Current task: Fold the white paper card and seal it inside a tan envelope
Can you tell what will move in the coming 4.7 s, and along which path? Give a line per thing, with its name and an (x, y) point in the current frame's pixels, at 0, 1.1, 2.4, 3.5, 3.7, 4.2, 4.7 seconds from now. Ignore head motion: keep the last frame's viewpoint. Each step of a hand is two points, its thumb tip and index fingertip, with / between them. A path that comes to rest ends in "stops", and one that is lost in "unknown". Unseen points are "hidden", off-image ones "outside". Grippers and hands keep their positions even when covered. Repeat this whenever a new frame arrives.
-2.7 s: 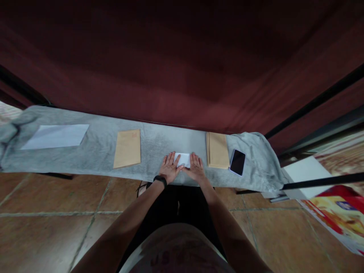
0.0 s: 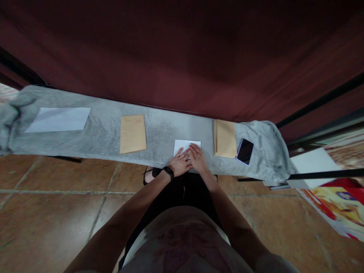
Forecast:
left hand: (193, 166)/(195, 160) (179, 161)/(177, 149) (182, 149)/(180, 141) (179, 146)/(182, 136) (183, 149)/(187, 141) (189, 163)/(185, 149) (188, 165)/(189, 153)
right hand: (191, 153)/(189, 147) (193, 153)/(197, 144) (187, 163)/(189, 151) (204, 154)/(204, 145) (195, 153)/(195, 145) (201, 156)/(202, 147) (192, 165)/(193, 155)

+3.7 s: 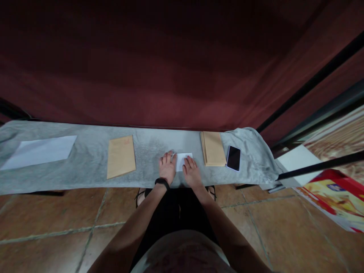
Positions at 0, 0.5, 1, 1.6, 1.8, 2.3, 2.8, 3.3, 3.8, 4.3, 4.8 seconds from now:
left hand: (174, 164)/(177, 156) (181, 178)/(176, 164) (180, 180)/(180, 168) (191, 166)/(188, 156) (184, 165)/(182, 156) (183, 166)/(182, 157) (187, 166)/(190, 160) (192, 163)/(195, 155) (192, 178)/(195, 166) (191, 183)/(193, 173) (190, 183)/(192, 172)
right hand: (185, 167)/(185, 159) (191, 169)/(192, 159) (184, 180)/(184, 169) (188, 179)/(188, 170) (189, 176)/(187, 168) (186, 162)/(187, 154) (192, 174)/(189, 166) (196, 175)/(191, 168) (197, 175)/(192, 171) (189, 167)/(186, 162) (189, 162)/(188, 155)

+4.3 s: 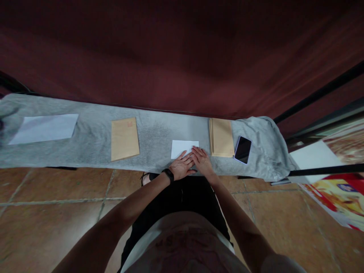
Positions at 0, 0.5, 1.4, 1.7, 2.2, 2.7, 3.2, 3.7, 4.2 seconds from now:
white folded paper card: (185, 149) (185, 149) (185, 149) (185, 149) (183, 152) (182, 157) (181, 178) (182, 165) (182, 154)
left hand: (195, 172)/(197, 162) (194, 172)/(196, 161) (175, 160)/(180, 157) (174, 160)/(184, 155) (175, 155)/(175, 155) (170, 155)/(174, 153) (186, 167)/(183, 168) (171, 158)/(168, 157) (170, 144)/(171, 143)
right hand: (194, 156)/(191, 150) (193, 151)/(194, 142) (187, 162)/(189, 151) (185, 162)/(186, 152) (194, 159)/(189, 156) (190, 165)/(189, 164) (194, 163)/(193, 156) (197, 155)/(196, 159) (195, 145)/(193, 149)

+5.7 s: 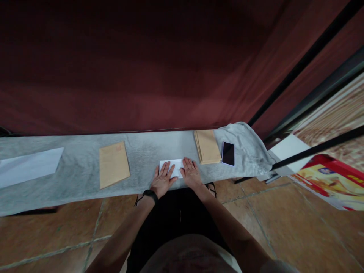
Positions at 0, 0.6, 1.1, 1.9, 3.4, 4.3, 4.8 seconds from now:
left hand: (176, 178)/(174, 167) (176, 176)/(174, 166) (169, 168)/(169, 161) (177, 171)/(175, 161) (180, 186)/(179, 175) (174, 179)/(170, 167) (186, 166)/(186, 158)
right hand: (181, 170)/(183, 161) (178, 170)/(178, 162) (183, 161)/(182, 157) (178, 165)/(179, 157) (178, 176)/(179, 165) (182, 174)/(185, 162) (183, 173)/(184, 164)

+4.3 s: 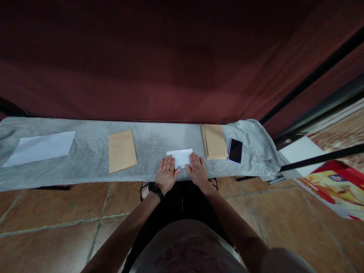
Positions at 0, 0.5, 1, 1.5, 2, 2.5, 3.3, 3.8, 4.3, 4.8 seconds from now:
left hand: (179, 170)/(176, 158) (192, 159)/(192, 152) (174, 171)/(173, 160) (169, 168)/(175, 162) (168, 150)/(167, 153) (168, 161)/(168, 153) (187, 163)/(187, 155) (178, 160)/(178, 151) (176, 162)/(171, 152) (180, 171)/(177, 160)
right hand: (187, 166)/(191, 155) (189, 166)/(189, 157) (188, 166)/(191, 155) (191, 157)/(188, 150) (190, 159)/(187, 161) (192, 160)/(193, 157) (189, 165)/(187, 158) (181, 159)/(182, 152) (183, 161)/(188, 152) (185, 162)/(189, 152)

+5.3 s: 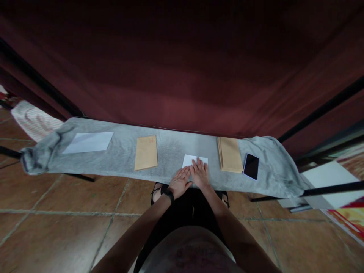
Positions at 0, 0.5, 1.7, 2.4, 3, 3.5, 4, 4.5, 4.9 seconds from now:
tan envelope with red markings: (146, 152) (145, 152) (163, 154) (164, 155) (164, 154) (162, 155) (154, 158) stops
left hand: (191, 182)/(191, 171) (146, 170)/(150, 166) (167, 164)/(176, 158) (168, 166)/(171, 159) (165, 167)/(170, 156) (165, 164)/(166, 151) (167, 166)/(166, 154) (175, 168)/(175, 155) (190, 172)/(189, 162)
right hand: (191, 169)/(193, 161) (192, 169)/(194, 161) (193, 169)/(194, 162) (180, 160)/(180, 157) (179, 160)/(177, 154) (175, 161)/(175, 157) unknown

